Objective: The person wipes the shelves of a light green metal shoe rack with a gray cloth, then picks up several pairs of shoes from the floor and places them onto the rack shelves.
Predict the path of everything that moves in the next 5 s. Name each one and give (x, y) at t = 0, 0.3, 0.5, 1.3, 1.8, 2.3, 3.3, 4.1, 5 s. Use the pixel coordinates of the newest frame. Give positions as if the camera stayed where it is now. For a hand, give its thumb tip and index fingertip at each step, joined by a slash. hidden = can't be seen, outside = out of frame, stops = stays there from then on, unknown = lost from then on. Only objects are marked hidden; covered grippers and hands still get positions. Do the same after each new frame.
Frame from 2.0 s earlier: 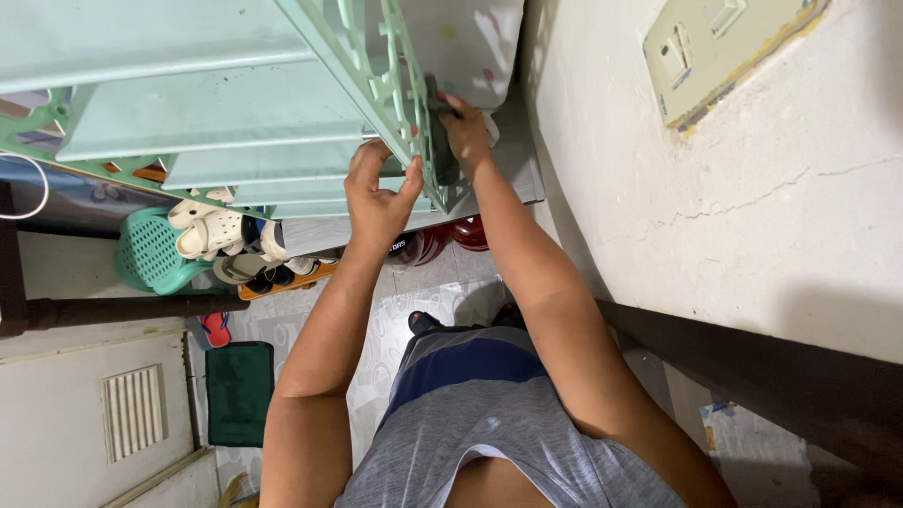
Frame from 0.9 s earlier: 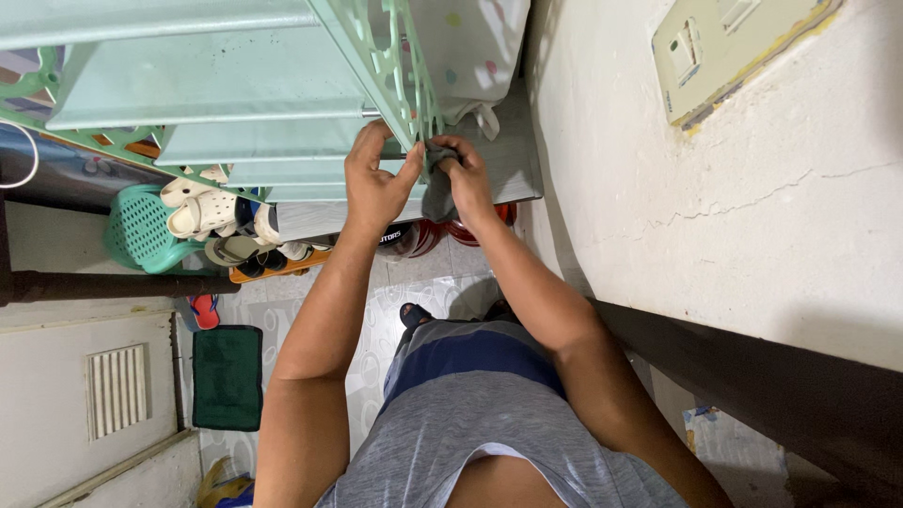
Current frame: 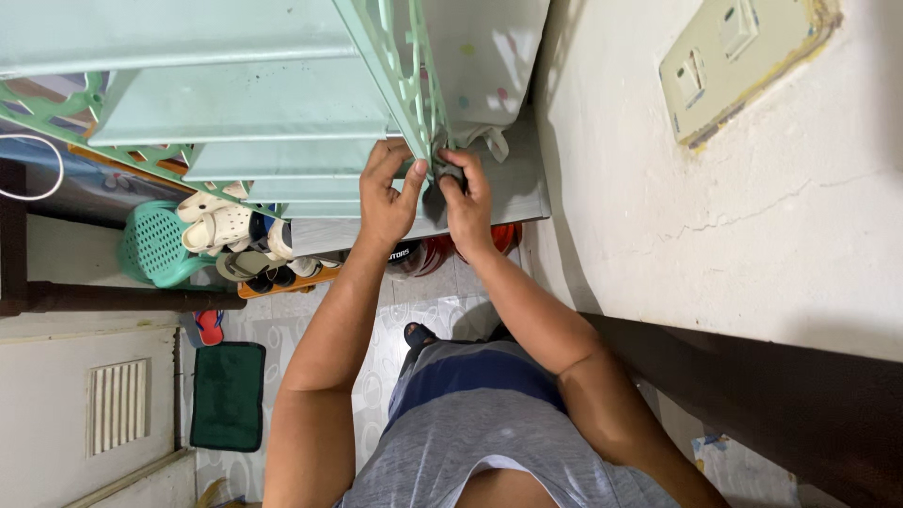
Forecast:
gray cloth: (444, 172) (446, 168) (435, 103) (453, 115) (454, 190) (451, 221) (460, 199) (452, 125) (454, 125)
light green shoe rack: (261, 102) (259, 103) (257, 107) (265, 110) (264, 113) (260, 121) (256, 114) stops
right hand: (444, 178)/(442, 154) (445, 143)/(441, 121) (433, 105)/(424, 79) (456, 125)/(457, 105) (455, 197)/(451, 173) (453, 220)/(455, 195) (458, 179)/(452, 172) (459, 138)/(453, 112) (454, 138)/(455, 115)

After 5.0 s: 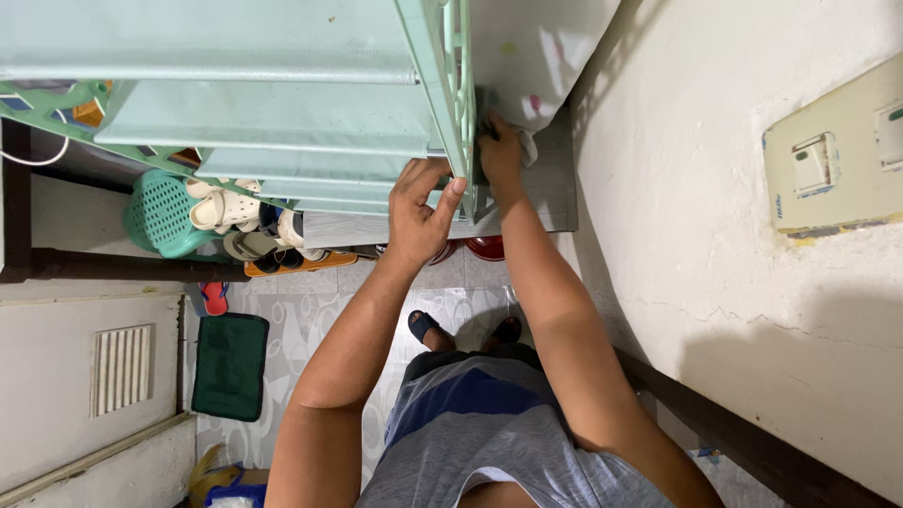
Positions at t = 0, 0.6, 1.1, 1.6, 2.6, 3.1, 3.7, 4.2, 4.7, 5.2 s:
gray cloth: (485, 120) (482, 92) (485, 148) (477, 217) (479, 137) (478, 65) (487, 146) (481, 221) (484, 116) (483, 110)
right hand: (484, 134)/(487, 108) (488, 123)/(486, 99) (483, 165)/(476, 151) (482, 215)/(483, 200) (480, 142)/(480, 125) (485, 84)/(481, 51) (490, 152)/(482, 138) (490, 211)/(482, 202) (484, 125)/(483, 107) (490, 106)/(488, 80)

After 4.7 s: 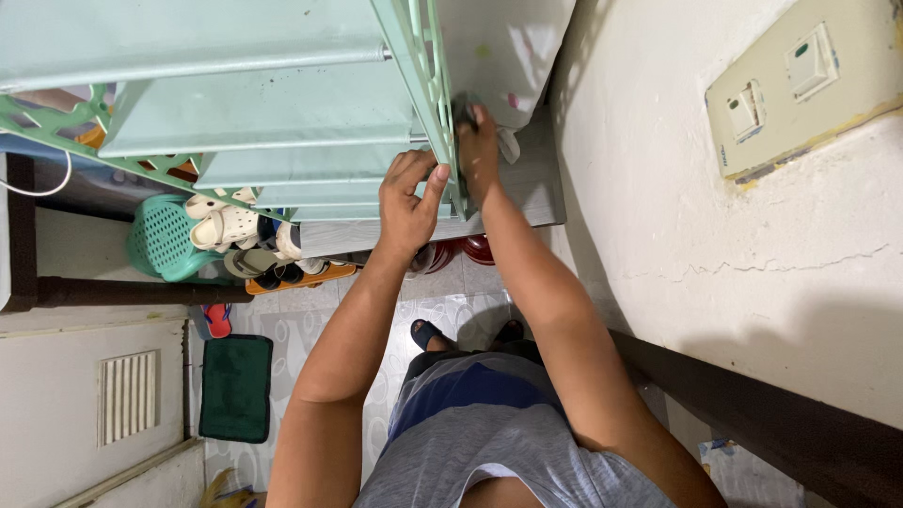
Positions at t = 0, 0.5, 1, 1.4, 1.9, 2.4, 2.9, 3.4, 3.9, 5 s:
gray cloth: (464, 116) (461, 108) (458, 135) (456, 167) (442, 148) (430, 112) (440, 119) (455, 154) (513, 141) (437, 117)
light green shoe rack: (268, 107) (268, 103) (268, 104) (262, 104) (259, 101) (255, 100) (262, 99) (267, 99) (320, 115) (298, 90)
left hand: (447, 166)/(445, 158) (441, 163)/(442, 155) (440, 161)/(443, 153) (438, 160)/(443, 156) (435, 162)/(441, 152) (434, 161)/(440, 150) (435, 185)/(432, 164) (439, 180)/(440, 171) (487, 174)/(491, 157) (328, 173)/(321, 149)
right hand: (465, 124)/(463, 106) (467, 104)/(463, 79) (458, 162)/(460, 138) (450, 178)/(451, 170) (434, 161)/(436, 148) (434, 133)/(429, 119) (446, 145)/(446, 136) (458, 166)/(458, 162) (516, 149)/(517, 132) (450, 138)/(443, 118)

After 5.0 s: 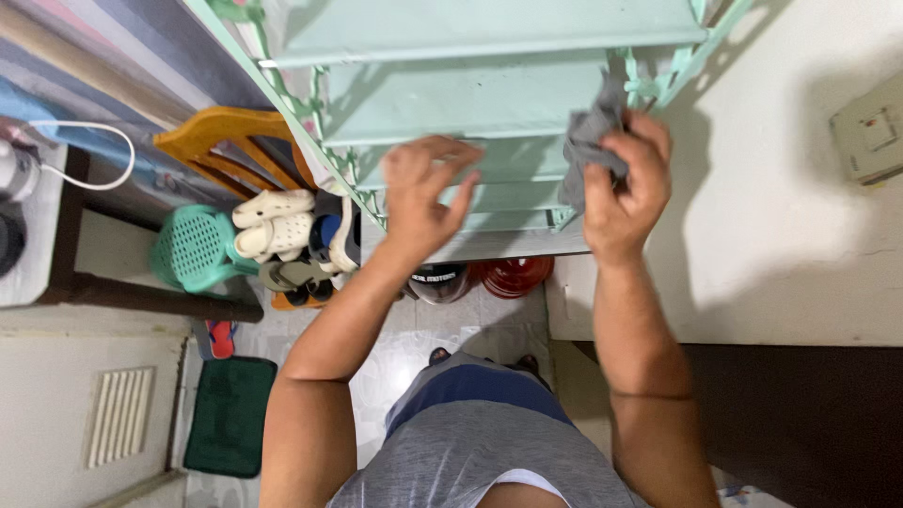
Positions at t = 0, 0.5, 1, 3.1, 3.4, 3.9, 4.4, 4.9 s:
gray cloth: (593, 138) outside (573, 58) (527, 12) outside (518, 1) outside (557, 16)
light green shoe rack: (473, 106) (464, 100) (444, 101) (517, 83) (520, 80) (517, 72) (523, 81) (514, 83)
left hand: (471, 179)/(474, 157) (340, 92)/(317, 66) (327, 80)/(315, 57) outside (598, 2)/(585, 7) outside outside/(585, 1) outside
right hand: (596, 157)/(604, 139) (351, 7)/outside (443, 1)/outside (694, 32)/outside (695, 23)/outside (701, 23)/outside (694, 30)/outside (695, 31)/outside

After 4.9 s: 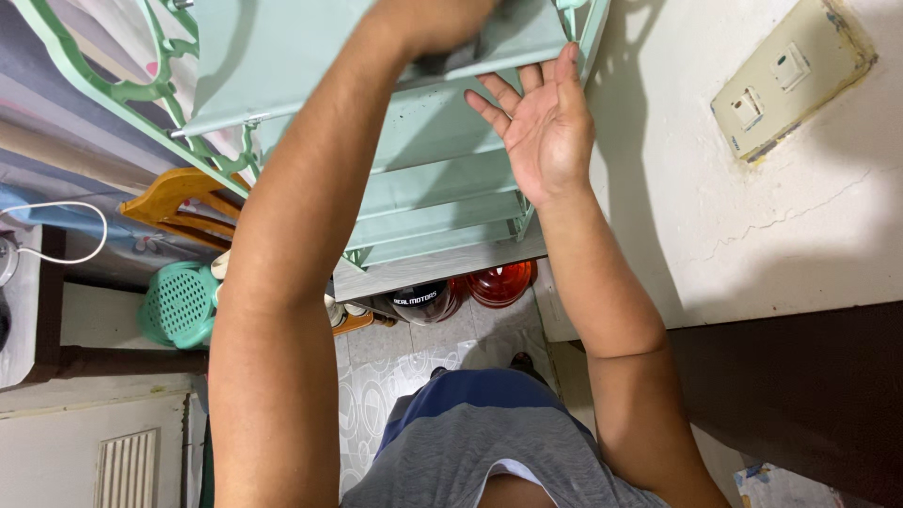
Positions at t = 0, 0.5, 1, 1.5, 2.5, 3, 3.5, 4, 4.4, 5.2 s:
gray cloth: (459, 51) (445, 71) (265, 78) (495, 48) (529, 25) (502, 164) (412, 150) (346, 141) (366, 143) (396, 146)
light green shoe rack: (416, 124) (401, 132) (391, 128) (391, 125) (410, 126) (412, 139) stops
left hand: (486, 5)/(480, 25) (435, 58)/(479, 31) (239, 95)/(261, 63) (472, 62)/(503, 25) (511, 0)/(507, 28) (465, 161)/(506, 152) (312, 171)/(300, 132) (342, 155)/(344, 124) (305, 112)/(310, 106) (385, 96)/(391, 85)
right hand: (577, 53)/(530, 25) (581, 51)/(525, 28) (564, 57)/(518, 28) (567, 61)/(517, 31) (580, 63)/(534, 32) (576, 116)/(541, 82) (390, 179)/(375, 179) (385, 152)/(350, 154) (460, 170)/(459, 166) (460, 169)/(448, 162)

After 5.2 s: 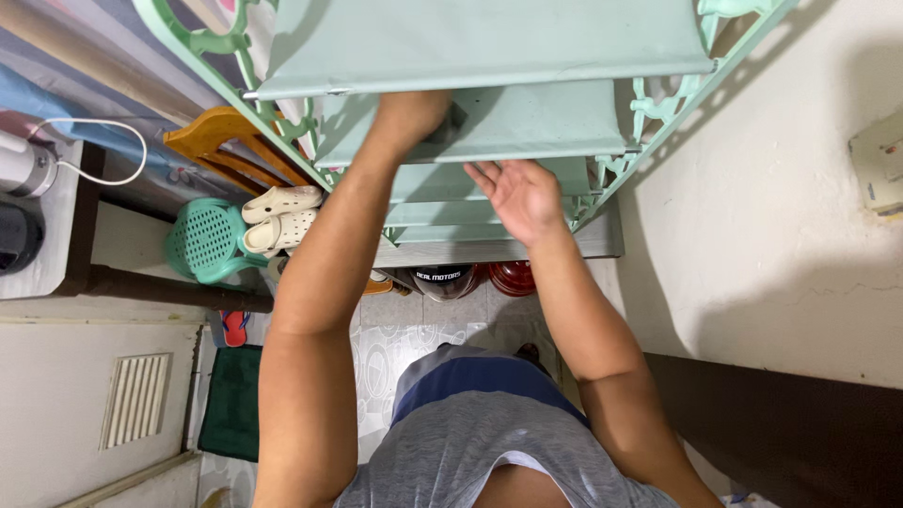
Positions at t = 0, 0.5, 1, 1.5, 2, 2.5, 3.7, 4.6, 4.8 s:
gray cloth: (446, 124) (421, 132) (455, 138) (480, 150) (486, 128) (488, 170) (532, 168) (595, 150) (562, 195)
left hand: (444, 69)/(451, 59) (408, 84)/(416, 74) (464, 72)/(476, 60) (478, 122)/(498, 107) (492, 93)/(506, 87) (491, 132)/(515, 125) (527, 145)/(556, 142) (589, 176)/(612, 146) (533, 180)/(571, 157)
right hand: (510, 157)/(499, 149) (539, 86)/(510, 71) (546, 84)/(513, 68) (537, 84)/(504, 70) (549, 92)/(518, 76) (553, 99)/(527, 88) (545, 93)/(516, 78) (586, 124)/(560, 129) (594, 120)/(561, 119)

